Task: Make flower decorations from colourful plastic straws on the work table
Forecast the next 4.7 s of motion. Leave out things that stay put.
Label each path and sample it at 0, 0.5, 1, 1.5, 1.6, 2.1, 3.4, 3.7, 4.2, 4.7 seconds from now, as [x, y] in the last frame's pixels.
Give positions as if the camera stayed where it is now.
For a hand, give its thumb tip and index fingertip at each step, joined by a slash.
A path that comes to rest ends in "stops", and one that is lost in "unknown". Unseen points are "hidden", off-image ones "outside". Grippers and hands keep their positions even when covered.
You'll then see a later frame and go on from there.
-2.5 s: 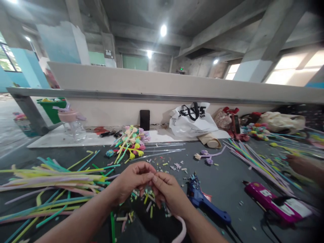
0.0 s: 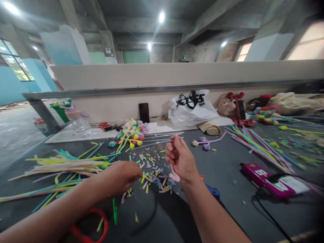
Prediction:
pink bendy straw: [173, 173] [165, 179] [159, 181] [164, 186] [163, 184] [165, 185] [159, 194] [163, 188] [161, 192] [155, 196]
left hand: [137, 178]/[140, 185] [148, 168]/[148, 171] [147, 166]/[149, 168] [146, 155]/[148, 154] [145, 155]/[147, 156] [145, 157]/[144, 160] [145, 157]/[144, 161] [145, 153]/[144, 157] [145, 155]/[144, 159] [144, 157]/[141, 160]
right hand: [176, 139]/[174, 140] [166, 144]/[169, 151] [157, 148]/[159, 155] [148, 155]/[146, 160] [147, 155]/[145, 161] [145, 158]/[144, 164] [145, 160]/[149, 167] [145, 156]/[144, 162] [144, 157]/[146, 165] [144, 161]/[146, 169]

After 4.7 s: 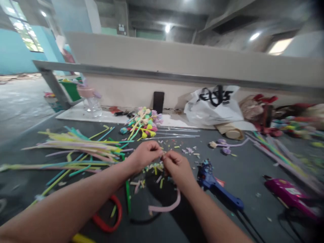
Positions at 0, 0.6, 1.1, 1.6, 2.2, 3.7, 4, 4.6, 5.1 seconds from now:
pink bendy straw: [178, 200] [160, 152] [87, 199] [70, 187] [156, 186] [157, 192] [147, 189] [145, 187] [146, 182]
red and yellow scissors: [101, 217] [101, 217] [122, 204] [144, 190] [176, 158] [186, 160] [188, 161] [189, 159] [186, 151]
left hand: [166, 154]/[162, 156] [137, 115]/[137, 116] [107, 99]/[99, 104] [109, 103]/[100, 105] [169, 150]/[164, 157] [173, 161]/[171, 166] [166, 154]/[166, 156] [157, 149]/[158, 152] [154, 147]/[155, 149]
right hand: [164, 158]/[167, 166] [127, 189]/[124, 189] unknown

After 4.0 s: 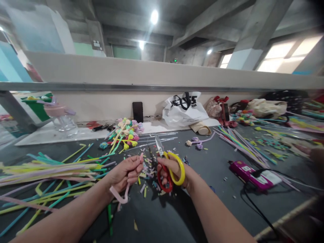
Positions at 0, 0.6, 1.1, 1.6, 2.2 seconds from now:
pink bendy straw: [125, 200] [123, 198] [124, 193] [123, 192] [125, 204]
red and yellow scissors: [166, 162] [165, 159] [161, 152] [155, 149] [153, 154]
left hand: [142, 160]/[141, 162] [133, 157]/[134, 160] [131, 156]/[132, 157] [133, 157]/[135, 159] [139, 165]/[139, 168]
right hand: [158, 158]/[159, 165] [161, 150]/[154, 151] [153, 151]/[154, 152] [158, 156]/[158, 144] [157, 159]/[159, 150]

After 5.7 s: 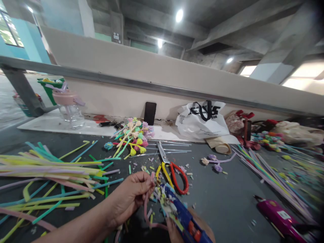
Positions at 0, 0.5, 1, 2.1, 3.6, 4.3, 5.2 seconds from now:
pink bendy straw: [147, 218] [147, 219] [147, 223] outside outside outside outside
blue glue gun: hidden hidden hidden [220, 206] [224, 214] stops
left hand: [153, 183]/[149, 189] [153, 183]/[150, 189] [154, 185]/[150, 191] [154, 193]/[150, 199] [158, 198]/[157, 202] [161, 203]/[160, 206] [162, 209]/[161, 212]

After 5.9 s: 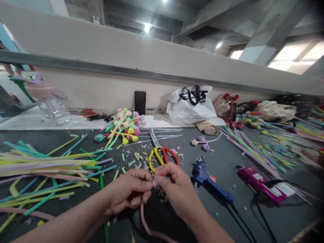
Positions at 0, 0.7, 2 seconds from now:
pink bendy straw: [145, 226] [154, 219] [162, 223]
small lilac straw piece: [155, 182] [155, 176] [155, 174]
right hand: [158, 177]/[160, 179] [161, 168]/[159, 165] [168, 162]/[165, 155]

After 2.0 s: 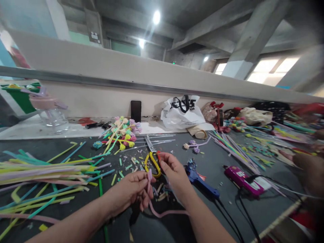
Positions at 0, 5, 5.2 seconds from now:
blue glue gun: [200, 182] [199, 198] [200, 176]
left hand: [151, 179]/[154, 184] [153, 181]/[149, 188] [151, 178]/[149, 187]
right hand: [161, 162]/[158, 156] [184, 208]/[185, 201] [191, 190]/[195, 180]

